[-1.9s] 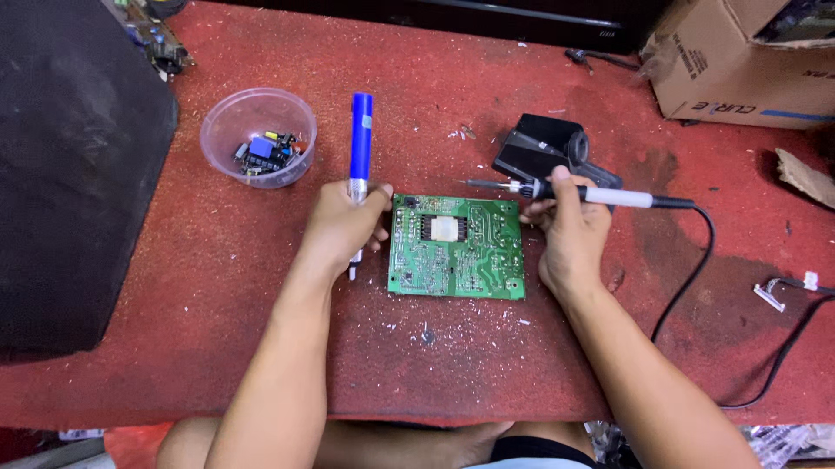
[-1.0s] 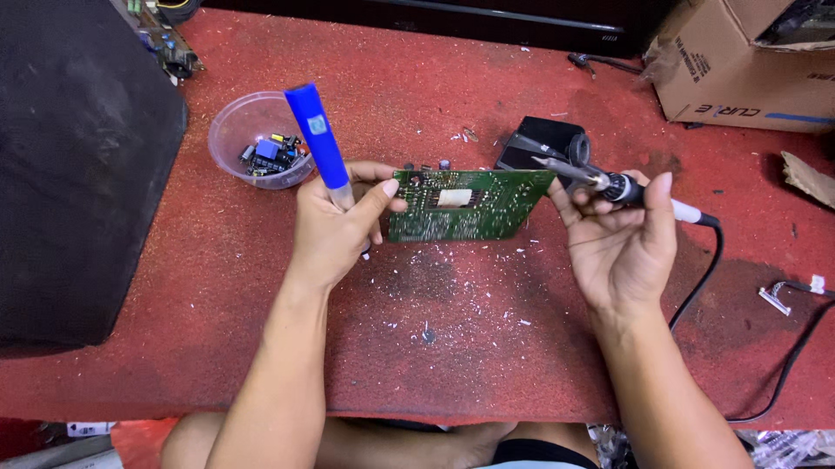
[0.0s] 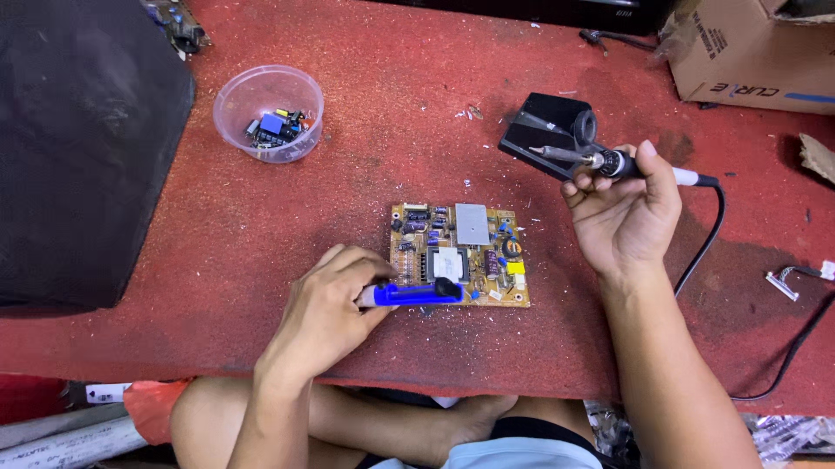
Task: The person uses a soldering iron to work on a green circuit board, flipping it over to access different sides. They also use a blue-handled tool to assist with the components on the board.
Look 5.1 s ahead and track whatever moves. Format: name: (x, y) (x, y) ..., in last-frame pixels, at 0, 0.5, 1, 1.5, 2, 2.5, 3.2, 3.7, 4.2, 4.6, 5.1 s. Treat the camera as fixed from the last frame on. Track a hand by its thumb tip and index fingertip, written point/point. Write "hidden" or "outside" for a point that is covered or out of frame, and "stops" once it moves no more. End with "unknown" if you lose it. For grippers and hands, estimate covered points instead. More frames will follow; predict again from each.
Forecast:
green and brown circuit board: (459, 255) (464, 260) (465, 263) (465, 266) (465, 270) (463, 276) (466, 287) (464, 283) (464, 282) (469, 277) (472, 278)
soldering iron: (626, 165) (625, 164) (628, 163) (611, 180) (597, 244) (564, 305) (544, 309) (519, 298) (521, 302) (498, 314) (497, 312)
blue and silver desoldering pump: (398, 296) (406, 306) (405, 309) (411, 310) (410, 304) (412, 307) (408, 297) (405, 303) (404, 304) (403, 300) (422, 309)
left hand: (393, 303)/(392, 278) (403, 328)/(394, 237) (402, 327)/(401, 299) (403, 324)/(399, 313) (403, 318)/(399, 309) (399, 319)/(405, 309) (398, 315)/(403, 297) (398, 329)/(403, 276) (399, 329)/(401, 274) (408, 323)/(401, 271) (421, 327)/(419, 287)
right hand: (643, 146)/(623, 162) (639, 147)/(620, 163) (642, 144)/(621, 163) (565, 172)/(575, 152) (538, 238)/(554, 215) (513, 276)/(524, 264) (499, 294)/(505, 269) (474, 325)/(486, 259) (472, 329)/(485, 262) (458, 314)/(465, 279) (458, 319)/(465, 277)

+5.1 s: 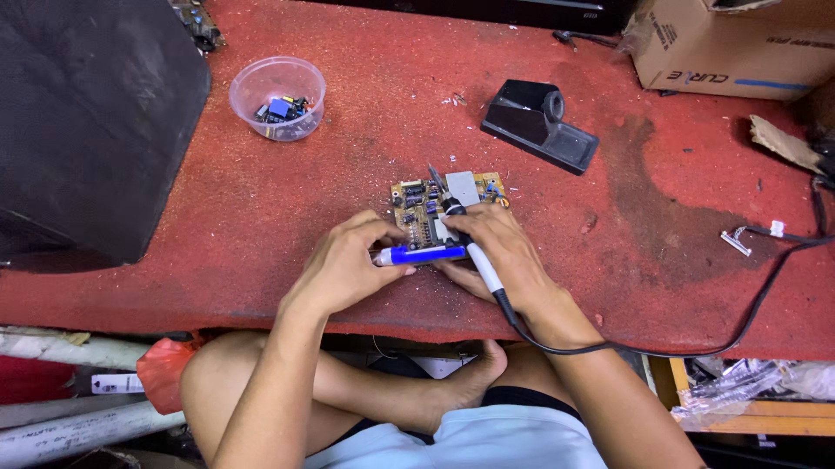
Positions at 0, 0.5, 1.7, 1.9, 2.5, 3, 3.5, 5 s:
green and brown circuit board: (450, 219) (451, 217) (446, 170) (466, 212) (455, 224) stops
soldering iron: (472, 250) (473, 248) (599, 231) (609, 234) (542, 232) (520, 164) (510, 175) (513, 184)
blue and silver desoldering pump: (410, 255) (406, 245) (354, 155) (363, 179) (371, 190) (323, 157) (317, 95) (343, 112)
left hand: (408, 271)/(406, 237) (397, 271)/(405, 215) (389, 158)/(388, 161) (395, 179)/(393, 187) (404, 196)/(397, 193) (299, 132)/(350, 153) (287, 64)/(325, 77) (327, 95)/(347, 83)
right hand: (439, 259)/(444, 219) (442, 257)/(445, 219) (606, 241)/(592, 188) (617, 234)/(588, 190) (511, 214)/(518, 200) (494, 147)/(485, 161) (483, 162)/(476, 174) (481, 175)/(477, 178)

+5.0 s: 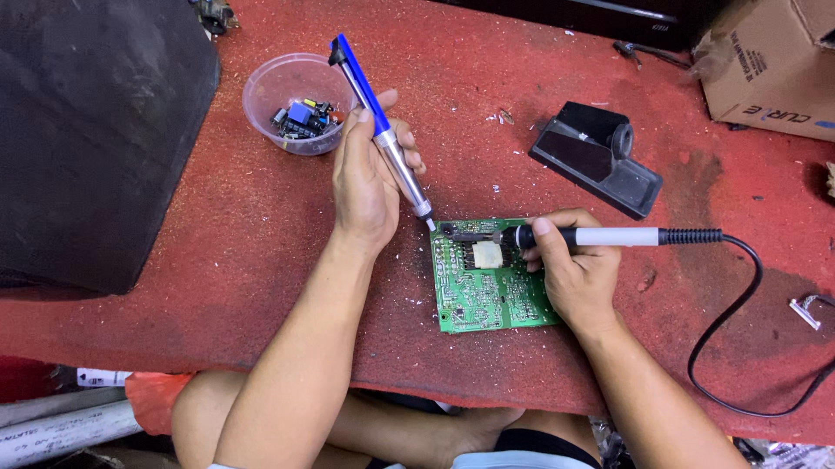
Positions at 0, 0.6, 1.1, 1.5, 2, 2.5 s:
soldering iron: (577, 236) (576, 238) (573, 241) (561, 269) (564, 266) (568, 265)
right hand: (538, 220)/(532, 222) (539, 220)/(533, 223) (528, 227)/(528, 225) (509, 249)/(518, 244) (515, 245)/(522, 245) (518, 245)/(524, 243)

